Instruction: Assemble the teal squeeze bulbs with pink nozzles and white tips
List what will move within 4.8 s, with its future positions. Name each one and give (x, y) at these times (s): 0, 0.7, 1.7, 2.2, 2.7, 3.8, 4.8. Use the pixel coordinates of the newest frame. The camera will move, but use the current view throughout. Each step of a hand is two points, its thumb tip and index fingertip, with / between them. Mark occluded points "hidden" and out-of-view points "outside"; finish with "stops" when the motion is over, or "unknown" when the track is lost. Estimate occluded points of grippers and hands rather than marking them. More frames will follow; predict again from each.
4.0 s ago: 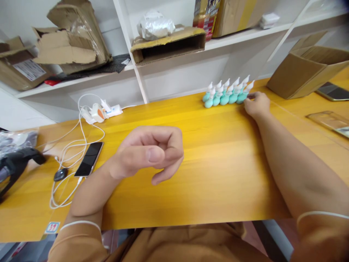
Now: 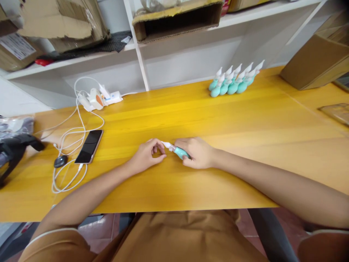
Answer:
teal squeeze bulb: (182, 154) (182, 153) (184, 158) (183, 158) (183, 159) (178, 155) (178, 136)
white pointed tip: (167, 145) (164, 150) (160, 147) (161, 150) (161, 153) hidden hidden
translucent pink nozzle collar: (172, 148) (170, 153) (172, 156) (171, 156) (171, 157) (166, 154) (156, 138)
left hand: (165, 156)/(163, 152) (167, 152)/(168, 150) (164, 149)/(162, 146) (162, 156)/(163, 152) (162, 156)/(162, 153) (169, 157)/(164, 158) (156, 140)/(157, 138)
right hand: (182, 158)/(180, 154) (173, 161)/(176, 154) (179, 159)/(165, 150) (177, 160)/(167, 154) (177, 161)/(166, 155) (173, 168)/(170, 153) (172, 142)/(171, 135)

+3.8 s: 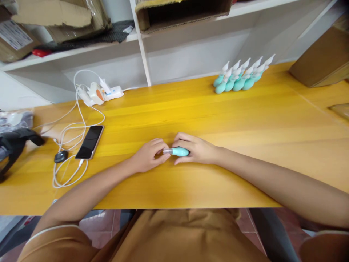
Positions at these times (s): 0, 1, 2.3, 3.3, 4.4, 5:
teal squeeze bulb: (181, 152) (181, 133) (176, 135) (172, 134) stops
teal squeeze bulb: (220, 88) (220, 88) (220, 88) hidden (176, 125) (158, 151)
white pointed tip: hidden hidden hidden hidden (200, 106) (173, 149)
translucent pink nozzle collar: (168, 151) (159, 135) stops
translucent pink nozzle collar: hidden hidden hidden hidden (191, 116) (164, 149)
left hand: (171, 154)/(166, 155) (158, 137)/(159, 135) (151, 138)/(155, 137) (154, 140)/(157, 132) (153, 150)/(153, 139) (168, 155)/(161, 147)
right hand: (175, 166)/(172, 150) (174, 139)/(174, 132) (172, 142)/(168, 132) unknown

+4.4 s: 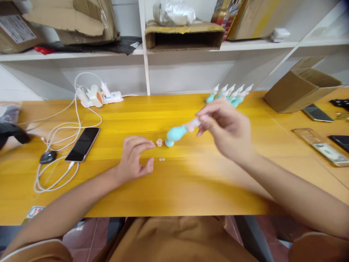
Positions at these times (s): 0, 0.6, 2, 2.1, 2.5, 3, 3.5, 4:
teal squeeze bulb: (176, 133) (155, 157) (150, 159) (152, 162) (151, 165) (141, 141) (141, 135) (140, 135)
white pointed tip: (199, 119) (170, 156) (166, 163) (166, 165) (169, 166) (164, 126) (157, 135) hidden
translucent pink nozzle collar: (190, 127) (162, 156) (158, 161) (160, 166) (158, 169) (150, 142) (148, 130) (149, 131)
left hand: (153, 155)/(154, 145) (165, 162)/(159, 153) (164, 168)/(156, 159) (165, 170)/(159, 164) (160, 169)/(159, 168) (146, 142)/(146, 140) (146, 134)/(147, 131) (147, 135)/(145, 130)
right hand: (201, 116)/(197, 117) (165, 159)/(166, 155) (164, 169)/(165, 165) (165, 172)/(165, 167) (168, 172)/(170, 168) (160, 124)/(172, 130) (153, 132)/(162, 136) (142, 131)/(156, 135)

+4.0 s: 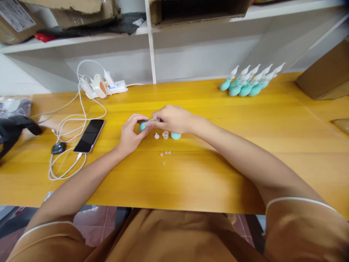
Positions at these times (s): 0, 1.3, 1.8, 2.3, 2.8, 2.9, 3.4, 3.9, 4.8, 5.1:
teal squeeze bulb: (143, 127) (155, 126) stops
teal squeeze bulb: (234, 91) (234, 91) (234, 91) (234, 91) (235, 89) (233, 89) (214, 99) (152, 131) (154, 138) (154, 141)
white pointed tip: hidden hidden hidden hidden (245, 73) (237, 76) (202, 89) (168, 122) (164, 137) (166, 139)
translucent pink nozzle collar: (153, 122) (173, 123) stops
translucent pink nozzle collar: hidden hidden hidden hidden (239, 79) (234, 82) (207, 94) (161, 127) (159, 138) (160, 140)
left hand: (151, 127)/(149, 122) (153, 130)/(151, 120) (154, 130)/(153, 122) (149, 125)/(148, 119) (148, 125)/(148, 119) (148, 125)/(148, 119) (145, 124)/(146, 118) (156, 144)/(150, 124) (163, 145)/(158, 139) (165, 149)/(159, 142)
right hand: (146, 122)/(161, 127) (167, 125)/(177, 122) (183, 108)/(188, 112) (246, 68)/(241, 64) (246, 74)/(246, 74) (240, 78)/(240, 76) (205, 97)/(205, 95) (160, 131)/(159, 126) (167, 140)/(175, 144) (176, 138)/(182, 142)

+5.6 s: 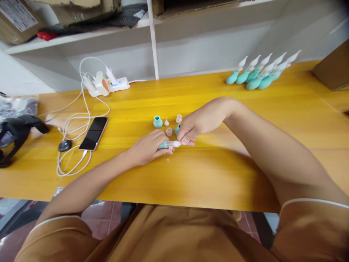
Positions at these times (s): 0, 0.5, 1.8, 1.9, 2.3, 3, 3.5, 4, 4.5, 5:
teal squeeze bulb: (162, 146) (160, 144) (154, 142) (154, 141) (153, 139) (151, 132) (151, 127) (150, 107) (154, 111) (155, 112)
white pointed tip: (177, 144) (182, 131) (175, 112) (172, 112) (168, 113) (177, 114) stops
white pointed tip: (243, 62) (243, 62) (243, 62) (243, 62) (243, 62) (243, 62) (243, 62) (243, 62) (243, 62) (231, 60)
translucent pink nozzle collar: (170, 145) (166, 146) (163, 141) (163, 141) (162, 138) (160, 129) (165, 119) (164, 106) (167, 115) (168, 114)
translucent pink nozzle collar: (239, 68) (239, 68) (239, 68) (239, 68) (239, 68) (239, 68) (239, 68) (239, 68) (239, 68) (227, 68)
left hand: (174, 154)/(168, 147) (169, 152)/(161, 145) (160, 145)/(159, 145) (159, 144)/(158, 145) (158, 141)/(158, 142) (158, 134)/(158, 127) (154, 129)/(147, 117) (154, 107)/(149, 102) (157, 115)/(155, 108) (155, 115)/(154, 108)
right hand: (182, 149)/(195, 145) (183, 136)/(197, 134) (172, 115)/(180, 118) (170, 111)/(178, 115) (167, 111)/(174, 116) (170, 103)/(181, 110) (148, 109)/(164, 125) (161, 105)/(167, 104) (161, 114)/(168, 113) (211, 62)/(205, 69)

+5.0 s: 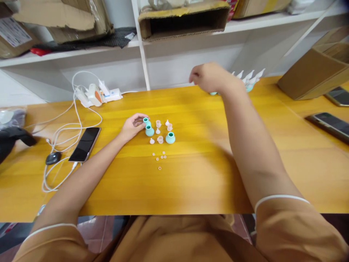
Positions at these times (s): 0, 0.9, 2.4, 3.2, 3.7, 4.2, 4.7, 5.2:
teal squeeze bulb: (213, 92) (161, 98) hidden (141, 143) (155, 155) (146, 143) (137, 126) (134, 123)
white pointed tip: (210, 77) (176, 76) (164, 124) (163, 132) (166, 123) (170, 116) (163, 114) (166, 116)
translucent pink nozzle collar: (207, 84) (169, 86) (160, 152) (150, 143) (161, 155) (153, 144) (145, 123) (144, 120)
left hand: (147, 125)/(146, 118) (137, 108)/(135, 101) (157, 155)/(155, 156) (156, 152)/(152, 151) (156, 159)/(155, 162) (154, 153)/(151, 151) (143, 126)/(145, 125) (146, 122)/(144, 122)
right hand: (194, 78)/(190, 83) (170, 83)/(170, 80) (160, 126)/(178, 125) (158, 134)/(175, 134) (162, 125)/(179, 124) (167, 118)/(185, 115) (157, 114)/(175, 116) (161, 115)/(169, 115)

